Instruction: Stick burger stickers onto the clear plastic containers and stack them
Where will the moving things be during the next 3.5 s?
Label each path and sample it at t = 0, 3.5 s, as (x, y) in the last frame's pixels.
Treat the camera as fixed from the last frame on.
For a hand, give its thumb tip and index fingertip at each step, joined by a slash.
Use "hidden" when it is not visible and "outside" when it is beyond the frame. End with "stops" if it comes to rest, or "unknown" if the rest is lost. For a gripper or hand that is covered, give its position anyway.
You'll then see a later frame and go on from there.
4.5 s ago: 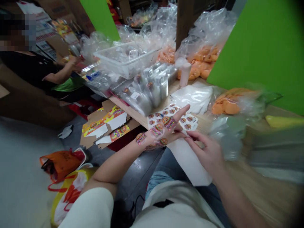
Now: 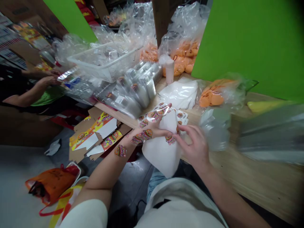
right hand: (179, 135)/(180, 128) (193, 156)/(189, 152)

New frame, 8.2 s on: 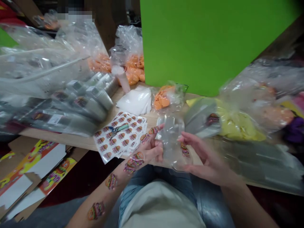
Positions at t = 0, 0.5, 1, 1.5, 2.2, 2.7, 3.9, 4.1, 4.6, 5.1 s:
clear plastic container: (174, 142) (212, 117) stops
burger sticker: (184, 149) (217, 119) stops
burger sticker: (153, 131) (145, 129) (142, 131) (155, 136) (168, 140) (168, 141) (167, 141) (168, 141) (166, 140) (171, 141)
burger sticker: (145, 137) (141, 139) (137, 141) (141, 143) (146, 146) (143, 143) (143, 142) (144, 140) (150, 141) (158, 143)
left hand: (166, 149)/(162, 125) (162, 135)/(153, 121) (157, 135)/(148, 125) unknown
right hand: (189, 169)/(188, 135) (215, 128)/(214, 111) (165, 150)/(174, 130) (161, 136)/(158, 125) (169, 138)/(170, 129) (167, 139)/(171, 130) (167, 140)/(170, 130) (166, 141)/(170, 130) (163, 150)/(166, 129) (171, 155)/(175, 133)

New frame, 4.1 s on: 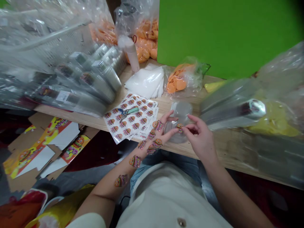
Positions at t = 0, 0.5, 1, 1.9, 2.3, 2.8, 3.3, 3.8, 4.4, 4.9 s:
clear plastic container: (179, 121) (178, 120) (188, 120) (246, 100) (246, 100) (246, 100) (246, 100) (246, 100) (246, 100) hidden
clear plastic container: hidden hidden hidden (180, 120) (180, 120) (180, 120) (181, 118) (186, 125) (250, 122) (247, 96)
burger sticker: (180, 127) (179, 126) (187, 128) (230, 112) (251, 104) (251, 104) (251, 104) (251, 104) (251, 104) hidden
burger sticker: (158, 125) (165, 127) (174, 130) (246, 108) (181, 126) (180, 126) (182, 126) (195, 132) (228, 114) (256, 98)
right hand: (182, 128)/(186, 116) (178, 137)/(185, 114) (191, 144)/(204, 119) (229, 109)/(224, 107) (186, 123)/(186, 109) (186, 123)/(188, 109) (184, 132)/(198, 109) (192, 143)/(196, 122) (288, 128)/(256, 105) (270, 107)/(280, 79)

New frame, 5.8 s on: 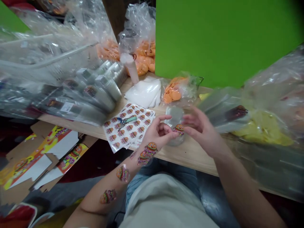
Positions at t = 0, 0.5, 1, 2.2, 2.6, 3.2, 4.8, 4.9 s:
clear plastic container: (174, 125) (174, 125) (174, 125) (230, 106) (226, 106) stops
burger sticker: (179, 129) (175, 131) (175, 130) (238, 108) (233, 109) stops
burger sticker: (144, 158) (150, 154) (148, 153) (161, 150) (160, 146) (158, 140) hidden (198, 137)
burger sticker: (151, 149) (156, 148) (154, 148) (171, 146) (166, 138) (163, 131) (169, 132) (170, 132)
left hand: (180, 135)/(171, 118) (175, 143)/(171, 118) (175, 138)/(171, 118) (191, 137)/(193, 128) (180, 126)/(181, 121) (173, 113)/(172, 110) (171, 129)/(172, 130) (170, 127)/(172, 125)
right hand: (182, 127)/(181, 114) (177, 126)/(178, 116) (177, 126)/(178, 117) (242, 119)/(237, 98) (171, 140)/(167, 133) (162, 145)/(162, 147) (201, 157)/(199, 157) (204, 138)/(199, 136)

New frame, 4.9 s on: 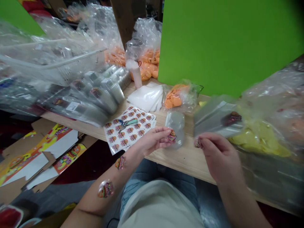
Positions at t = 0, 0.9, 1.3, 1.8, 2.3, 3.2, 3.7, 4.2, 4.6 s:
clear plastic container: (174, 129) (174, 129) (174, 129) (174, 129) (177, 124) (227, 115) stops
burger sticker: (198, 142) (184, 131) (175, 135) (174, 135) (181, 134) (233, 117) stops
burger sticker: (171, 136) hidden hidden hidden hidden (186, 136) (176, 132) stops
left hand: (171, 132)/(174, 130) (176, 143)/(160, 115) (174, 144)/(161, 118) (176, 136)/(162, 116) (177, 131)/(165, 114) (175, 132)/(181, 130) (176, 143)/(172, 119) (175, 135)/(171, 118) (169, 128)/(165, 116)
right hand: (204, 143)/(200, 142) (186, 127)/(188, 118) (177, 131)/(177, 119) (181, 132)/(188, 115) (180, 145)/(180, 128) (192, 129)/(191, 132) (177, 128)/(177, 118) (177, 128)/(177, 118) (175, 140)/(179, 120)

